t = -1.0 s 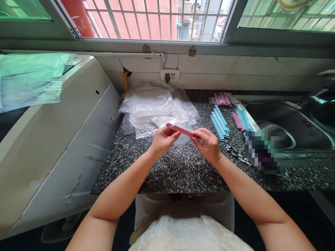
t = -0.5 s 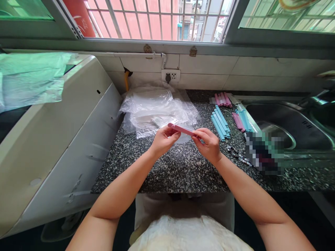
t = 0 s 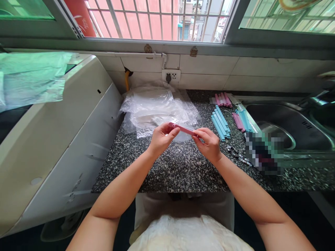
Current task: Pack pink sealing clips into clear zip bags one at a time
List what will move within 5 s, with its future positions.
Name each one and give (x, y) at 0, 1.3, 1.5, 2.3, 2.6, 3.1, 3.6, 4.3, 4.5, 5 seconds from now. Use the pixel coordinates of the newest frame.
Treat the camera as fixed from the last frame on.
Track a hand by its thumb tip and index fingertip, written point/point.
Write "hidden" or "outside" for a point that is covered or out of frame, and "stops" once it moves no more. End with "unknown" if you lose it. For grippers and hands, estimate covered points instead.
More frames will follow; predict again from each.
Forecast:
pink sealing clip: (183, 130) (183, 131) (183, 131) (184, 137) stops
left hand: (180, 128)/(178, 131) (178, 128)/(176, 131) (179, 127)/(175, 130) (183, 133)/(179, 137) (184, 134)/(180, 138) (183, 134)/(179, 137) stops
right hand: (194, 136)/(191, 133) (192, 139)/(190, 134) (191, 139)/(190, 135) (186, 143)/(186, 134) (185, 143)/(187, 141) stops

